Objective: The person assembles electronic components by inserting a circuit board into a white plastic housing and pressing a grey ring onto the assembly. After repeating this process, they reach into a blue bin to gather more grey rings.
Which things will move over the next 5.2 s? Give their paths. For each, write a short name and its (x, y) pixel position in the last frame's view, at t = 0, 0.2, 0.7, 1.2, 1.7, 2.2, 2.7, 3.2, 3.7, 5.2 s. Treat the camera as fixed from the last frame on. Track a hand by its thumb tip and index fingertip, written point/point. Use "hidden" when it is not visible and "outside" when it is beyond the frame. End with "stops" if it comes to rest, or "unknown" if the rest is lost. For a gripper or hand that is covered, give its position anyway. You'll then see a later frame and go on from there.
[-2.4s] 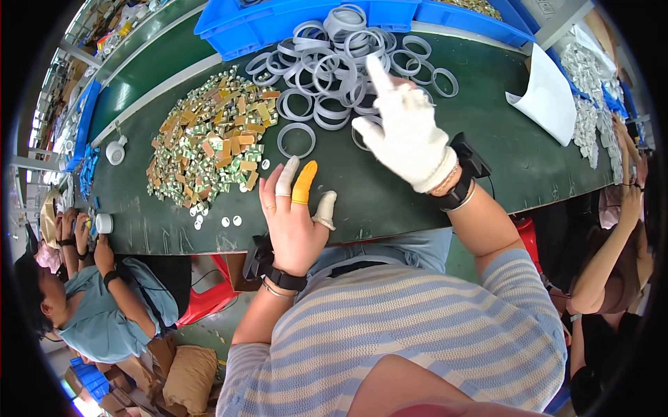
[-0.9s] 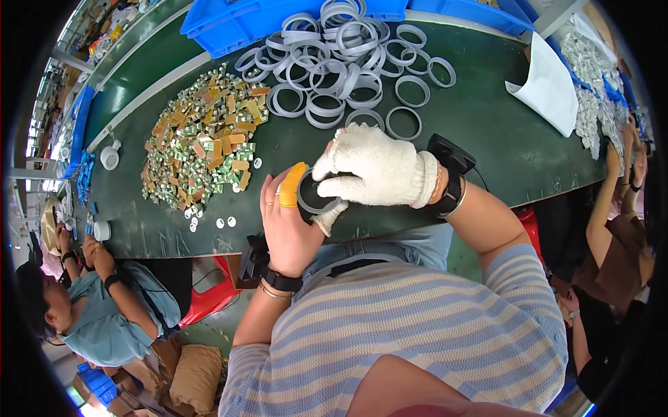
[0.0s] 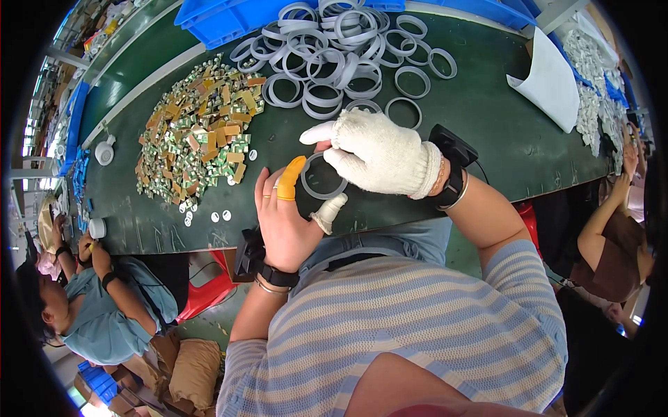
grey plastic ring: (324, 175) (318, 175) (315, 172) (365, 38) hidden hidden hidden hidden hidden hidden
grey plastic ring: (362, 114) (362, 114) (362, 114) (362, 114) (362, 114) (335, 123) hidden hidden hidden hidden
left hand: (341, 200)/(299, 162) (339, 199)/(293, 163) (338, 198)/(293, 160) (330, 194)/(316, 172) (326, 193)/(320, 176) unknown
right hand: (330, 156)/(310, 140) (327, 156)/(307, 136) (331, 160)/(313, 141) (328, 161)/(317, 131) (334, 163)/(342, 145) (352, 145)/(354, 141) (329, 198)/(318, 177) (317, 197)/(314, 174) (318, 197)/(316, 175) (318, 195)/(313, 168)

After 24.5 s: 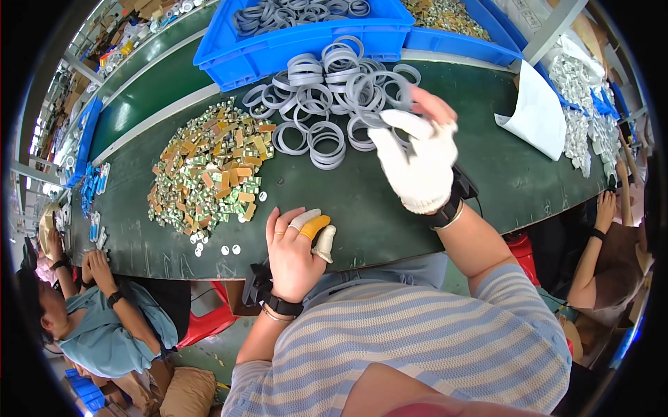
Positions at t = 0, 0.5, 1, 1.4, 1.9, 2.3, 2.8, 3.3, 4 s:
grey plastic ring: (398, 162) (398, 162) (398, 162) (398, 162) (398, 162) (398, 162) (388, 160) (317, 37) hidden
bunch of grey rings: hidden hidden hidden (399, 123) (412, 78) stops
right hand: (377, 132)/(384, 116) (387, 120)/(398, 87) (366, 152)/(369, 138) (363, 144)/(366, 135) (397, 107)/(406, 99) (382, 126)/(385, 108) (387, 180)/(399, 167) (375, 132)/(376, 104) (355, 158)/(358, 144)

